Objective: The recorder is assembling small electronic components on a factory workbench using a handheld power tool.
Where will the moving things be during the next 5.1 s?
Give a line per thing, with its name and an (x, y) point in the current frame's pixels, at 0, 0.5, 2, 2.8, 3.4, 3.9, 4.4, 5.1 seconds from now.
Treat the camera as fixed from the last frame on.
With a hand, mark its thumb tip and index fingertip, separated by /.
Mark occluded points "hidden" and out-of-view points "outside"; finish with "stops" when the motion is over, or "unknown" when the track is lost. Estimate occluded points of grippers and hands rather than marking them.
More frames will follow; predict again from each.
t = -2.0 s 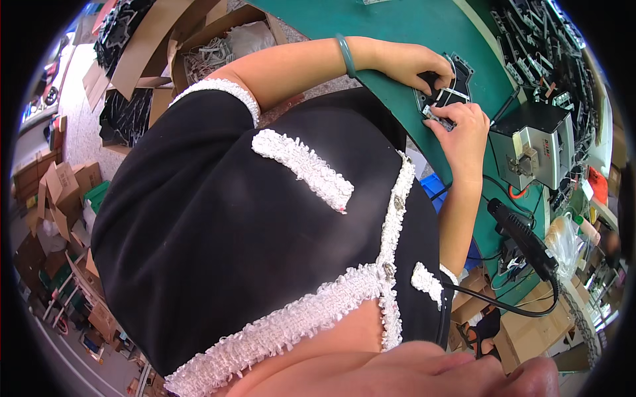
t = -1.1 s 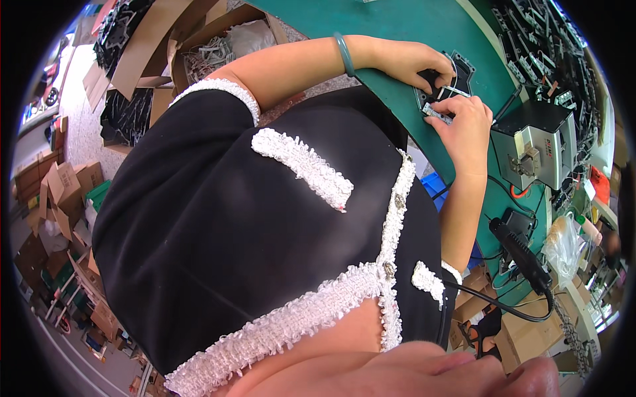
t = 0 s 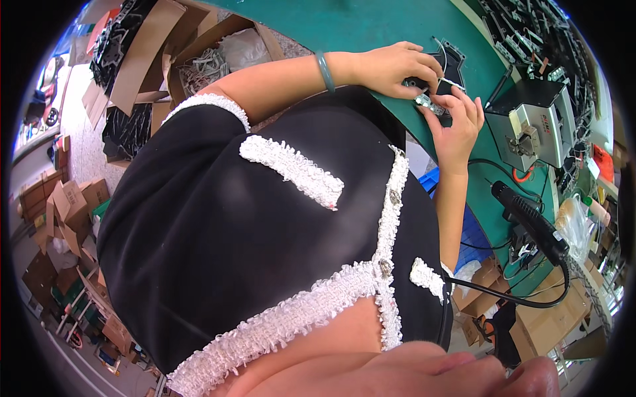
black plastic housing plate: (445, 75) (447, 80) (455, 97) (456, 93) stops
black electric screwdriver: (530, 218) (530, 218) (534, 232) (544, 175) (527, 139) (526, 131) (527, 115) (567, 176)
wired LED strip set: (430, 105) (431, 105) (432, 115) (434, 114) (433, 113) (432, 115) (433, 117) (439, 114)
left hand: (417, 88)/(426, 90) (418, 103)/(428, 100) (426, 117)/(436, 114) (428, 117)/(437, 112) (427, 117)/(435, 112) (429, 120)/(434, 115) (425, 119)/(433, 115) (422, 112)/(447, 108)
right hand: (425, 105)/(439, 100) (439, 124)/(452, 118) (532, 215)/(552, 221) (562, 231)/(565, 149) (545, 192)/(537, 114) (542, 200)/(536, 116) (528, 186)/(515, 104) (584, 220)/(583, 162)

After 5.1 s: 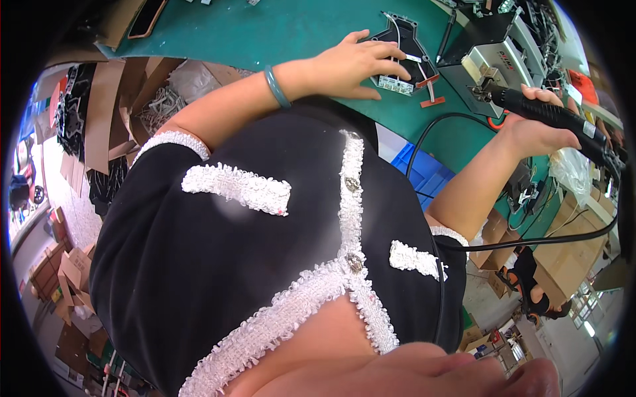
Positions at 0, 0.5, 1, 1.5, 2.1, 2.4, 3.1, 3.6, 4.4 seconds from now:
black plastic housing plate: (405, 56) (399, 43) (406, 48) (406, 48) (404, 46) (405, 49) (408, 45) (396, 63) (404, 53)
black electric screwdriver: (547, 116) (525, 131) (520, 116) (515, 105) (469, 82) (462, 78) (449, 78) (518, 153) (524, 209)
wired LED strip set: (396, 85) (409, 85) (398, 88) (395, 85) (390, 79) (393, 82) (387, 82) (383, 81) (400, 85)
left hand: (377, 88)/(402, 77) (418, 103)/(430, 86) (414, 93)/(410, 78) (402, 83)/(395, 71) (377, 89)/(394, 73) (380, 91)/(395, 74) (380, 93)/(391, 73) (396, 59)/(399, 48) (404, 75)/(408, 68)
right hand: (579, 160)/(563, 95) (562, 205)/(559, 105) (560, 198)/(551, 79) (559, 189)/(545, 65) (521, 142)/(484, 43) (512, 126)/(476, 39) (477, 128)/(440, 39) (512, 136)/(520, 129) (418, 40)/(426, 26)

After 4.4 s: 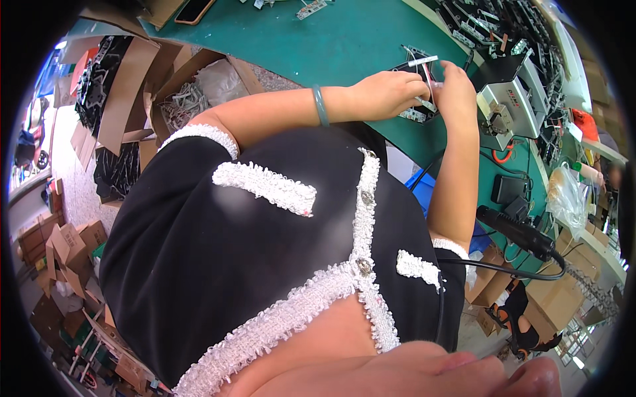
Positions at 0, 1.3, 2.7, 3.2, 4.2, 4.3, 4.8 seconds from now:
black electric screwdriver: (517, 232) (517, 232) (551, 134) (512, 122) (503, 113) (505, 115) (509, 126)
left hand: (418, 106)/(423, 99) (410, 105)/(412, 99) (404, 103)/(407, 99) (406, 105)/(409, 100) stops
right hand: (433, 75)/(441, 62) (461, 198)/(456, 194) (584, 168)/(564, 112) (554, 178)/(525, 91) (545, 161)/(511, 76) (546, 167)/(513, 81) (552, 184)/(531, 98)

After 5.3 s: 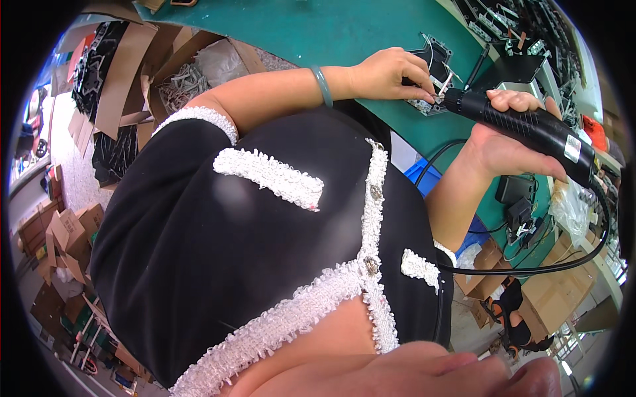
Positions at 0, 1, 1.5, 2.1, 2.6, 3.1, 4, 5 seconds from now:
black plastic housing plate: (435, 75) (435, 75) (434, 76) (434, 76) (435, 76) (434, 76) (433, 76) (440, 90)
black electric screwdriver: (523, 127) (530, 134) (524, 126) (524, 125) (526, 126) (524, 123) (517, 104) (567, 159)
right hand: (560, 203)/(549, 100) (564, 204)/(553, 112) (561, 188)/(543, 98) (563, 187)/(543, 101) (567, 188)/(546, 105) (564, 182)/(542, 98) (550, 150)/(514, 68) (585, 209)/(582, 140)

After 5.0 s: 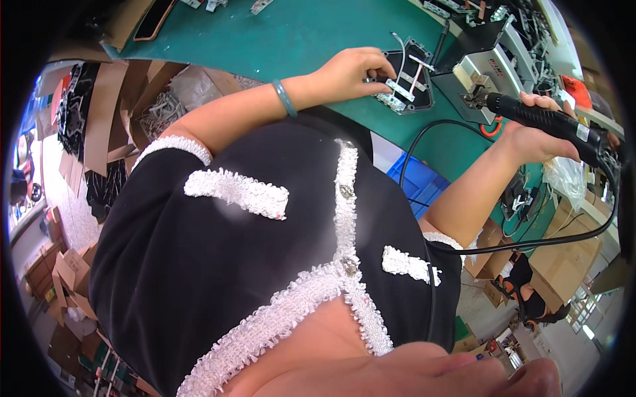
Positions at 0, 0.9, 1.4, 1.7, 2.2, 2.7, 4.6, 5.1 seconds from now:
black plastic housing plate: (407, 77) (413, 77) (415, 82) (402, 67) outside hidden hidden hidden
black electric screwdriver: (547, 121) (473, 66) (467, 63) (536, 160) (508, 162) (469, 170) (505, 204) (505, 204)
wired LED strip set: (392, 100) (399, 101) (399, 105) (389, 73) outside hidden hidden hidden
left hand: (388, 90)/(392, 79) (398, 92)/(397, 81) (394, 97)/(394, 90) (382, 47)/(379, 42) outside unknown
right hand: (577, 170)/(561, 100) (539, 126)/(487, 35) (509, 104)/(461, 37) (550, 207)/(547, 130) (539, 201)/(526, 141) (561, 158)/(549, 136) (428, 107)/(427, 100) (387, 32)/(396, 17)

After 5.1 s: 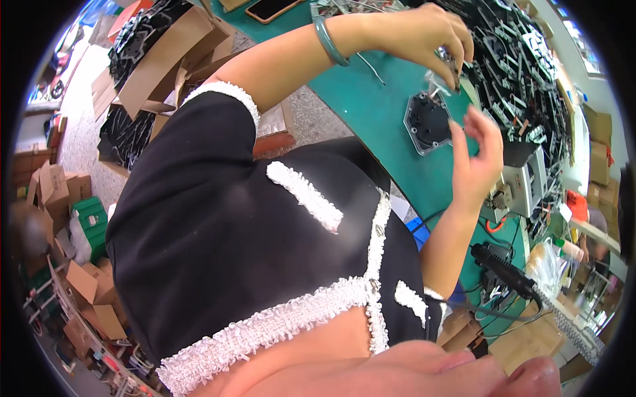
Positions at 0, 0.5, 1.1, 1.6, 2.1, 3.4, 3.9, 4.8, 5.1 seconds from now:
black electric screwdriver: (505, 271) (505, 271) (505, 271) (505, 271) (505, 271) (505, 271) (505, 271) (543, 221) (518, 215)
black plastic housing plate: (429, 123) (429, 123) (429, 123) (436, 121) (435, 127) (435, 124) (438, 133) (449, 154) (449, 152)
wired LED strip set: (442, 67) (483, 115) (484, 125) (432, 140) (420, 146) (417, 144) (425, 151) (426, 166) (426, 166)
left hand: (449, 78)/(452, 65) (451, 129)/(454, 125) (481, 104)/(502, 102) (413, 155)/(424, 136) (407, 146)/(426, 130) (405, 143)/(423, 131) (411, 151)/(420, 151) (419, 167)/(428, 164) (421, 168)/(428, 165)
right hand: (456, 122)/(466, 114) (467, 132)/(500, 115) (484, 135)/(491, 137) (437, 148)/(441, 146) (417, 154)/(423, 150) (420, 152)/(422, 147) (451, 215)/(455, 207) (560, 253)/(563, 209) (542, 254)/(537, 197)

